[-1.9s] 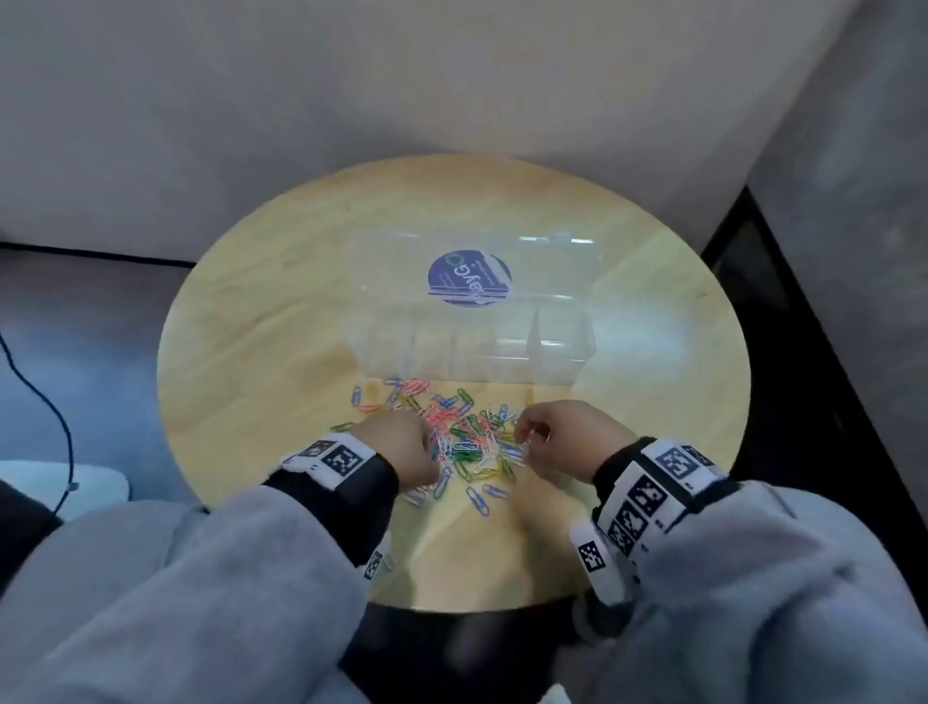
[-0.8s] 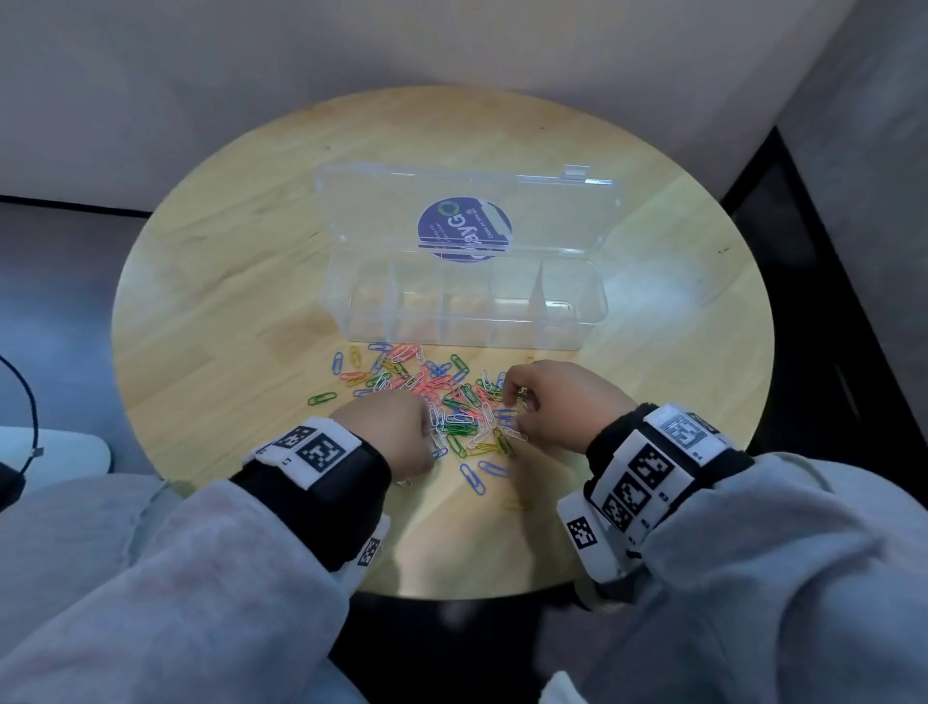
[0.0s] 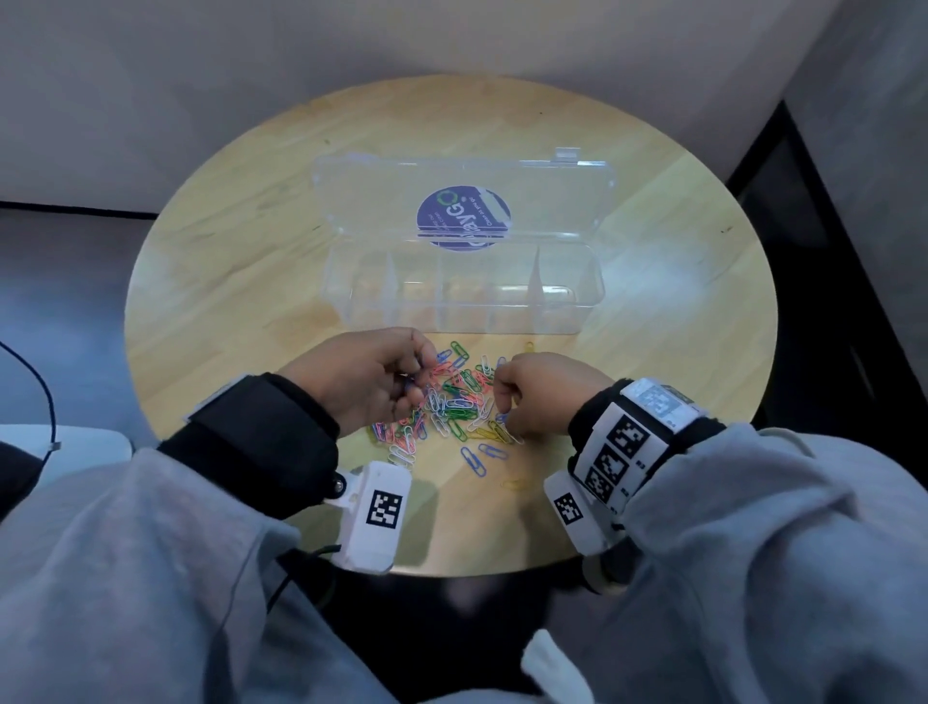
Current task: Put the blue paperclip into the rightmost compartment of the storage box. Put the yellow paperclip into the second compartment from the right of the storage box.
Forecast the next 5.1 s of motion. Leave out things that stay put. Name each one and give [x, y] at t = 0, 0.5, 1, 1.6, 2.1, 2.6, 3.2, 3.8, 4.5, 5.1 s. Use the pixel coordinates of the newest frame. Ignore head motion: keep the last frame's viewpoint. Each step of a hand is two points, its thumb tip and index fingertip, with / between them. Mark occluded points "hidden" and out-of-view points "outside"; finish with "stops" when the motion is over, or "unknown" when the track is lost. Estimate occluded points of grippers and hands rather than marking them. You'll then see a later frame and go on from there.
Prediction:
bunch of blue paperclips: hidden hidden hidden hidden hidden hidden [476, 304] [567, 266] [559, 292] [559, 292]
bunch of blue paperclips: hidden hidden hidden hidden hidden hidden [600, 304] [577, 273] hidden hidden
left hand: [411, 368]/[430, 363] [485, 453]/[502, 437] [489, 457]/[494, 446] [488, 461]/[483, 453] [476, 467]/[470, 452] [473, 472]/[466, 458] [485, 288]/[482, 289] [571, 256]/[572, 253] [480, 351]/[496, 348] [492, 432]/[498, 424]
right hand: [510, 417]/[504, 411] [537, 382]/[510, 382] [563, 380]/[562, 378] [539, 399]/[537, 398] [551, 396]/[544, 399] [557, 395]/[552, 396] [592, 292]/[574, 284] [611, 226]/[588, 229] [550, 335]/[535, 337] [531, 387]/[529, 388]

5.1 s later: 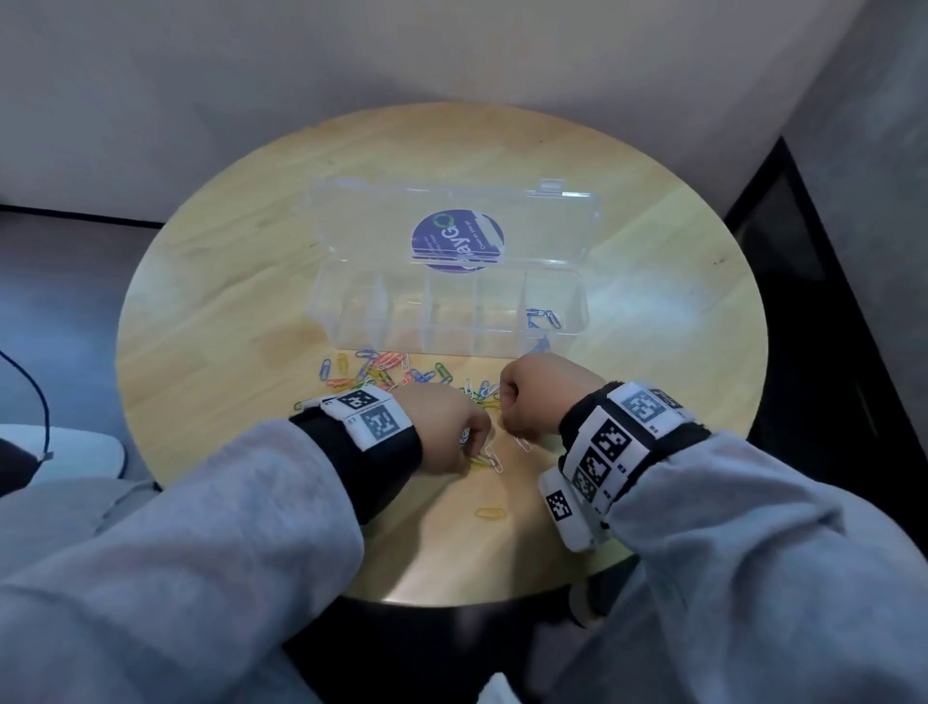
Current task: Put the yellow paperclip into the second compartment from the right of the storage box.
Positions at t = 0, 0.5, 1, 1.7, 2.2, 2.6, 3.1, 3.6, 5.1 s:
bunch of yellow paperclips: hidden hidden hidden hidden hidden hidden [420, 378] hidden [442, 296]
left hand: [469, 457]/[477, 448] [457, 409]/[444, 398] [425, 399]/[461, 390] [458, 440]/[467, 435] [460, 456]/[455, 445] [463, 418]/[450, 407] [440, 368]/[454, 369] [501, 510]/[497, 482] [468, 239]/[481, 274]
right hand: [512, 412]/[509, 413] [527, 430]/[515, 424] [529, 393]/[511, 396] [500, 416]/[494, 407] [513, 427]/[505, 428] [537, 390]/[541, 386] [537, 376]/[514, 380] [540, 410]/[537, 399] [547, 280]/[521, 276]

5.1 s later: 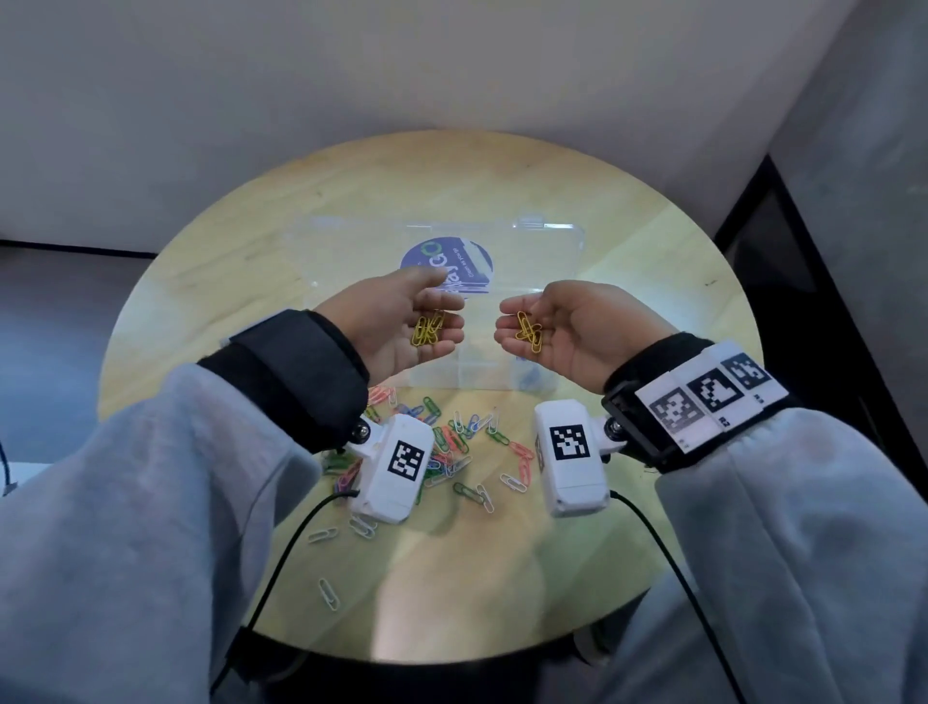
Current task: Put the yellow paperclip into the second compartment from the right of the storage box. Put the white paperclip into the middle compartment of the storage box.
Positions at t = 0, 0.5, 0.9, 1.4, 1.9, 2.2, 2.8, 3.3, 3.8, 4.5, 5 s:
bunch of yellow paperclips: [426, 329] [484, 347] stops
bunch of yellow paperclips: [529, 331] [492, 346] hidden hidden hidden hidden hidden hidden hidden hidden hidden
left hand: [449, 274]/[463, 309] [476, 254]/[492, 288] [469, 396]/[471, 398] [480, 412]/[479, 401] [480, 431]/[473, 427] [443, 398]/[432, 385] [426, 454]/[457, 441] [462, 467]/[462, 450] [456, 467]/[454, 468] [398, 418]/[430, 420] [387, 452]/[392, 443]
right hand: [531, 313]/[504, 310] [517, 304]/[488, 295] [524, 433]/[526, 436] [506, 478]/[520, 468] [528, 466]/[526, 472] [536, 420]/[517, 415] [516, 433]/[497, 424] [514, 438]/[507, 432] [518, 445]/[519, 445] [504, 444]/[501, 460] [477, 471]/[450, 460]

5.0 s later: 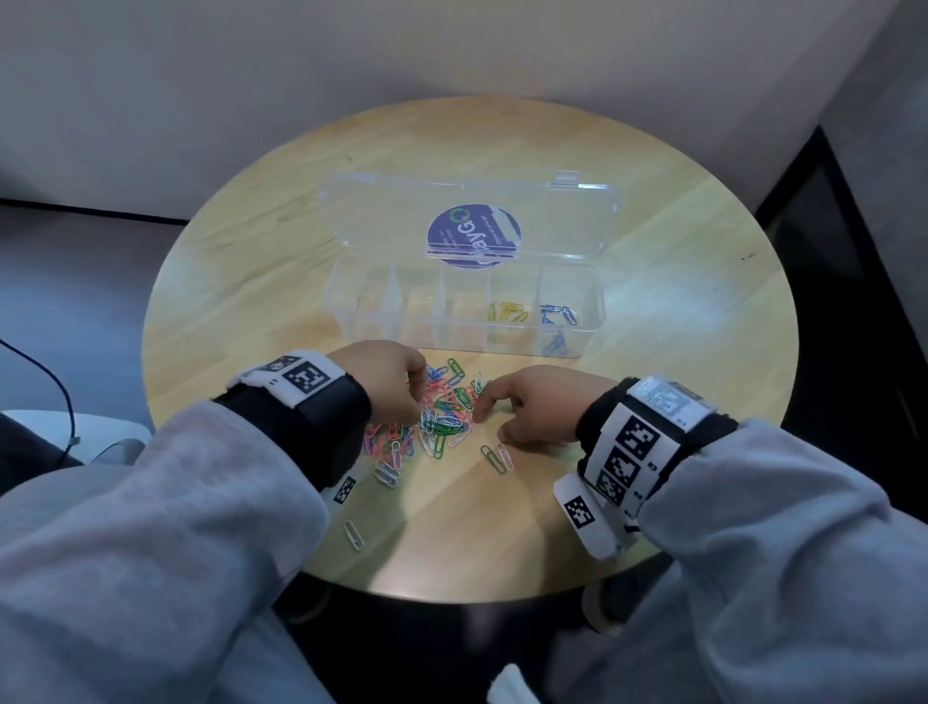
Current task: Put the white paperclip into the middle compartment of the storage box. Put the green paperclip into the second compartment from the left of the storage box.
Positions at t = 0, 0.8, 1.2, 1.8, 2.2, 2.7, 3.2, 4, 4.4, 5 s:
bunch of white paperclips: hidden hidden hidden hidden [404, 390] hidden hidden [393, 325] [433, 287] [464, 313]
bunch of white paperclips: hidden hidden hidden [548, 399] [548, 417] hidden hidden [522, 313] [488, 285] [470, 313]
left hand: [412, 408]/[417, 399] [423, 422]/[424, 408] [422, 418]/[426, 420] [423, 382]/[411, 369] [401, 383]/[434, 393] [429, 415]/[442, 406] [429, 419]/[426, 417] [415, 314]/[441, 306] [446, 230]/[459, 260] [451, 333]/[454, 331]
right hand: [498, 431]/[472, 420] [495, 432]/[501, 422] [509, 434]/[502, 436] [530, 392]/[497, 396] [532, 412]/[519, 421] [503, 455]/[524, 443] [530, 426]/[529, 428] [520, 310]/[502, 304] [501, 269]/[481, 259] [530, 337]/[530, 343]

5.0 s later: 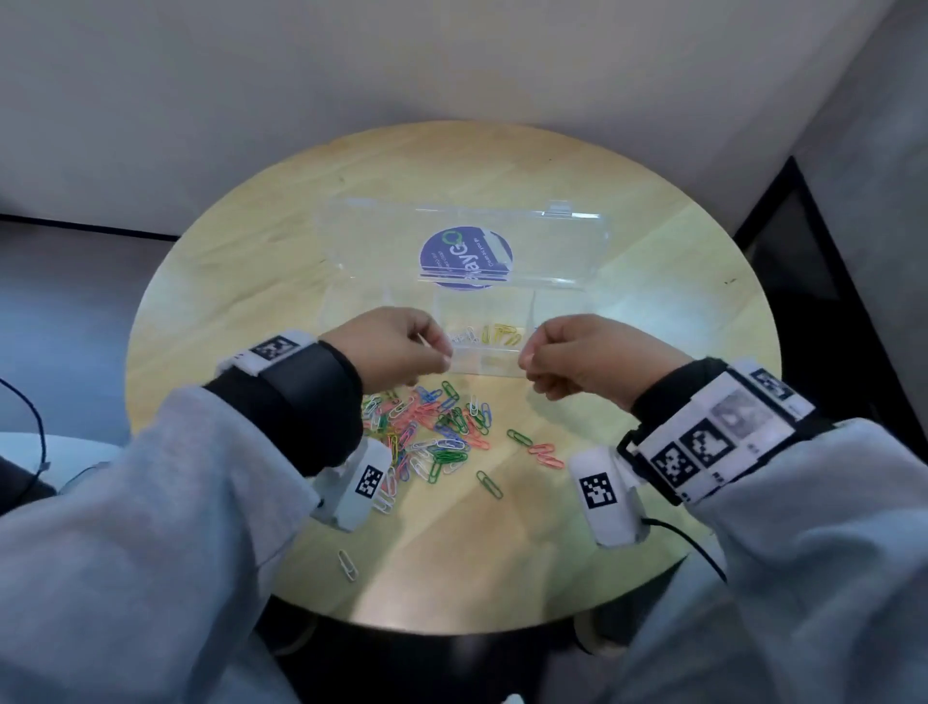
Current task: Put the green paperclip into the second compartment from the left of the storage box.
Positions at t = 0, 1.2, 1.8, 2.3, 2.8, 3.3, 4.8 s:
left hand: [448, 358]/[451, 357] [456, 453]/[447, 446] [403, 396]/[420, 391] [403, 440]/[399, 449] [426, 465]/[440, 454] [432, 461]/[443, 459] [426, 472]/[428, 470]
right hand: [526, 362]/[527, 368] [535, 455]/[529, 456] [542, 423]/[521, 433] [493, 480]/[514, 481] [513, 454]/[523, 449] [547, 429]/[526, 416] [478, 415]/[483, 404]

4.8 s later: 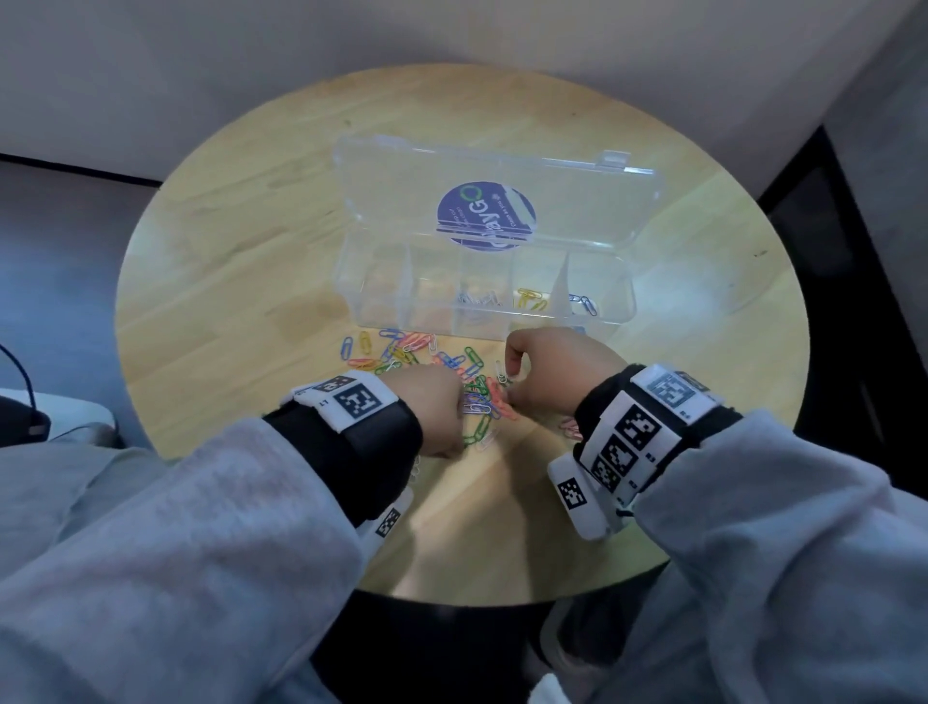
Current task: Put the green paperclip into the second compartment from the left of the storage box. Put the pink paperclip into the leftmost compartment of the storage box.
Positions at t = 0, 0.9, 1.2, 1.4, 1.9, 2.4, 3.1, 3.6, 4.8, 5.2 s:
bunch of green paperclips: hidden [413, 357] [407, 356] [399, 352] hidden hidden [381, 343] [389, 258] [434, 293] [434, 293]
bunch of green paperclips: hidden [550, 389] [555, 386] [559, 383] [568, 376] [578, 370] [547, 351] [468, 270] [438, 294] [438, 294]
left hand: [451, 442]/[453, 440] [449, 348]/[453, 317] [427, 331]/[451, 332] [423, 307]/[444, 330] [476, 415]/[465, 417] [465, 421]/[468, 421] [415, 338]/[411, 321] [415, 197]/[424, 233] [511, 418]/[510, 406] [504, 430]/[498, 419]
right hand: [505, 385]/[511, 373] [527, 384]/[508, 379] [524, 410]/[518, 403] [522, 405]/[510, 404] [552, 366]/[557, 363] [558, 360]/[554, 370] [560, 356]/[527, 336] [475, 265]/[449, 248] [582, 440]/[566, 413] [579, 429]/[581, 433]

